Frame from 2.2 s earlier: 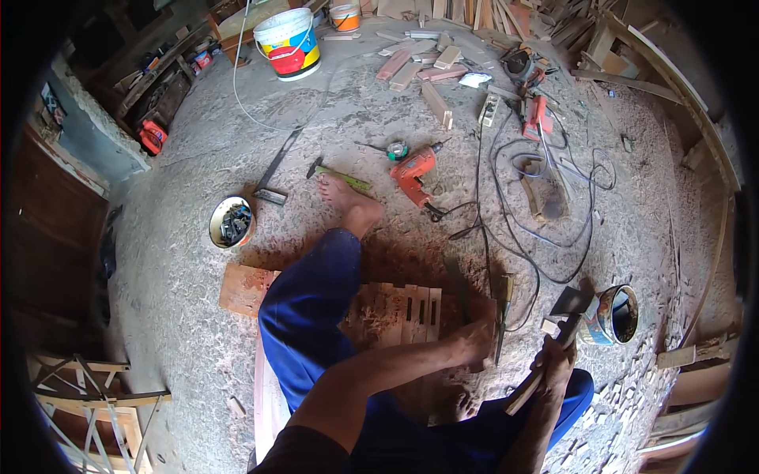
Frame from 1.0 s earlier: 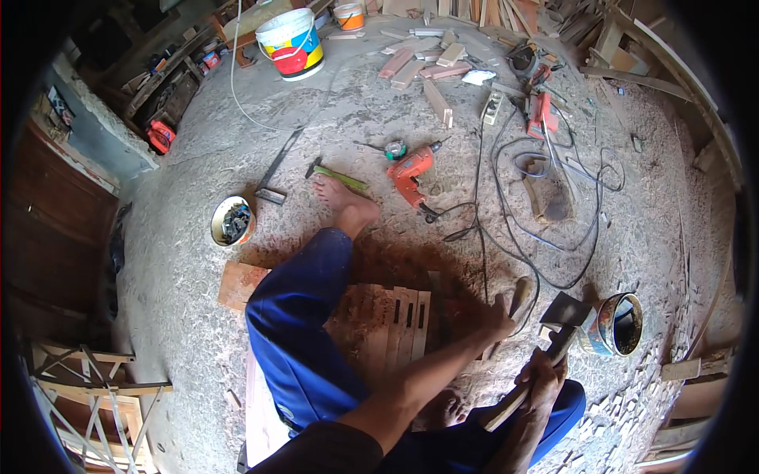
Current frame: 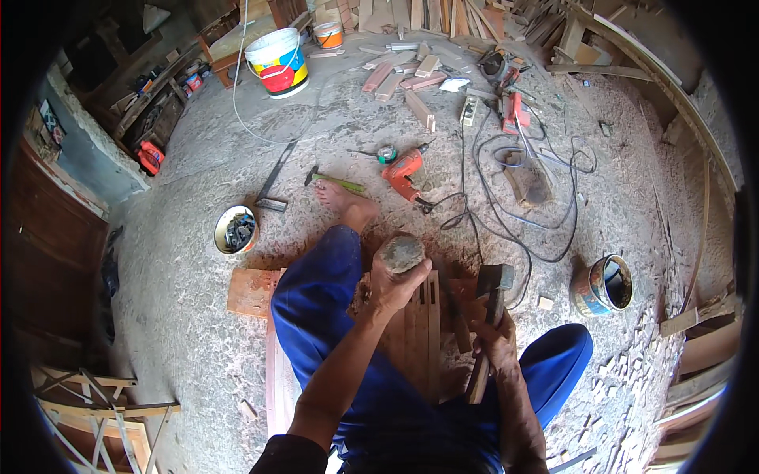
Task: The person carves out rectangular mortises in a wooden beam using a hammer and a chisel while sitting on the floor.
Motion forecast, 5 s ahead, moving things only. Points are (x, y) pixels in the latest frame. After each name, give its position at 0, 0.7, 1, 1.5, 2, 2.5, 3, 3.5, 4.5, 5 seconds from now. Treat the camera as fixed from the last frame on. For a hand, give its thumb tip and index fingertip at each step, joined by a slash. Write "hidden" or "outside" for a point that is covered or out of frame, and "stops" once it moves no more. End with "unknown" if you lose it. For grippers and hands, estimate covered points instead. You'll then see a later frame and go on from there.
hatchet-style hammer with wooden handle: (492, 313) (483, 308) (451, 289) (726, 286) (481, 313) (485, 306) (489, 312) (430, 275) (597, 114) (485, 299)
chisel with round wooden handle: (400, 268) (413, 284) (404, 291) (415, 288) (417, 274) (395, 231) (386, 242) (396, 243) (415, 243) (411, 226)
left hand: (429, 259)/(418, 254) (440, 280)/(430, 276) (436, 288)/(431, 283) (440, 288)/(435, 283) (442, 269)/(433, 263) (430, 210)/(414, 216) (408, 226)/(394, 210) (413, 258)/(419, 245) (440, 234)/(433, 228) (431, 216)/(427, 220)
right hand: (475, 322)/(483, 304) (466, 332)/(481, 295) (463, 335)/(469, 272) (720, 275)/(708, 216) (462, 337)/(474, 309) (476, 326)/(476, 308) (474, 332)/(480, 312) (466, 306)/(451, 249) (496, 205)/(494, 161) (470, 322)/(482, 293)

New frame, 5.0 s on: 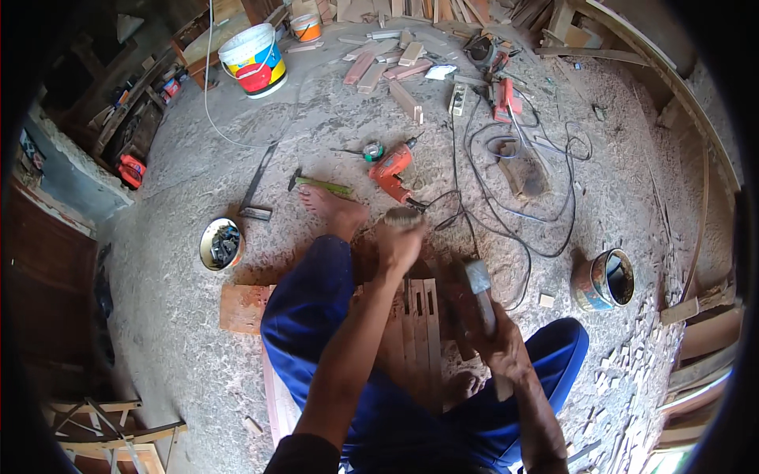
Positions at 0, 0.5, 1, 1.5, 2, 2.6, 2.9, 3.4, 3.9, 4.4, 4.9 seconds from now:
hatchet-style hammer with wooden handle: (486, 310) (486, 313) (488, 315) (486, 286) (431, 221) (467, 165) (449, 248) (447, 267) (574, 55) (487, 300) (489, 311)
chisel with round wooden handle: (402, 235) (406, 300) (392, 254) (402, 251) (395, 238) (397, 244) (402, 242) (406, 286) (401, 232) (403, 244) (394, 232)
left hand: (423, 221)/(420, 226) (437, 280)/(422, 282) (420, 233)/(406, 231) (432, 236)/(422, 238) (424, 231)/(417, 220) (424, 232)/(417, 227) (426, 235)/(420, 227) (430, 274)/(423, 277) (420, 216)/(417, 216) (428, 234)/(419, 240) (411, 211)/(409, 215)
right hand: (471, 336)/(482, 303) (467, 336)/(472, 314) (472, 337)/(478, 315) (474, 315)/(485, 274) (468, 267)/(449, 204) (479, 247)/(469, 174) (489, 293)/(468, 243) (476, 296)/(464, 259) (530, 65)/(540, 43) (472, 328)/(484, 293) (471, 329)/(479, 308)

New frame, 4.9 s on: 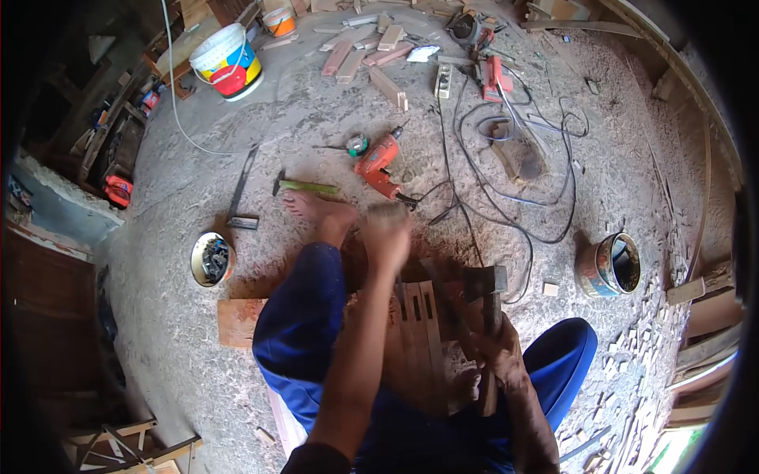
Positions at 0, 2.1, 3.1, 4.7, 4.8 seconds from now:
hatchet-style hammer with wooden handle: (491, 314) (432, 307) (465, 312) (486, 330) (487, 330)
chisel with round wooden handle: (387, 235) hidden (404, 313) (363, 278) (366, 279)
left hand: (403, 211)/(401, 215) (403, 266)/(396, 247) (420, 287)/(411, 276) (396, 255)/(388, 260) (400, 258)/(390, 262)
right hand: (473, 334)/(480, 311) (464, 355)/(450, 296) (472, 340)/(475, 302) (469, 351)/(475, 334) (469, 351)/(476, 332)

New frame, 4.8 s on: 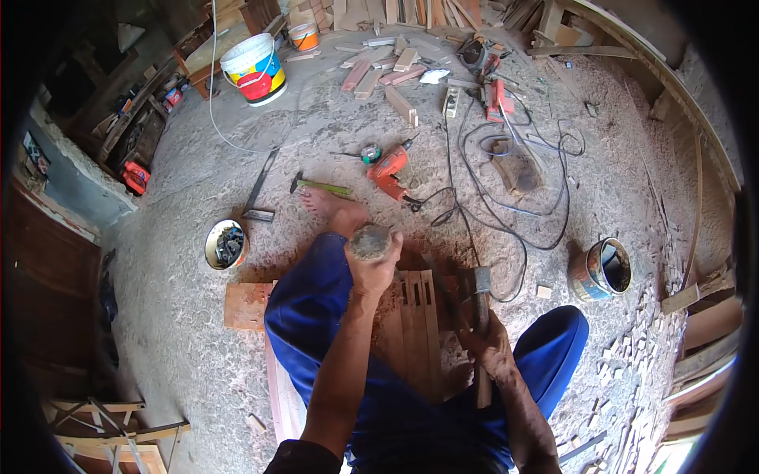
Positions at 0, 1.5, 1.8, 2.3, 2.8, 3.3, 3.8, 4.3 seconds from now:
hatchet-style hammer with wooden handle: (482, 314) (616, 230) (452, 297) (482, 294) (492, 309) (477, 310) stops
chisel with round wooden handle: (374, 254) (401, 264) (399, 280) (397, 221) (399, 229) (410, 238) (401, 225) (382, 232)
left hand: (405, 237)/(396, 240) (416, 253)/(414, 246) (400, 253)/(414, 242) (410, 201)/(408, 198) (416, 204)/(414, 209) (434, 225)/(424, 221) (426, 207)/(413, 200) (403, 209)/(398, 212)
right hand: (464, 333)/(471, 317) (498, 272)/(513, 241) (464, 323)/(460, 278) (470, 314)/(478, 286) (476, 329)/(483, 316) (461, 332)/(467, 316) (462, 334)/(469, 319) (458, 334)/(467, 323)

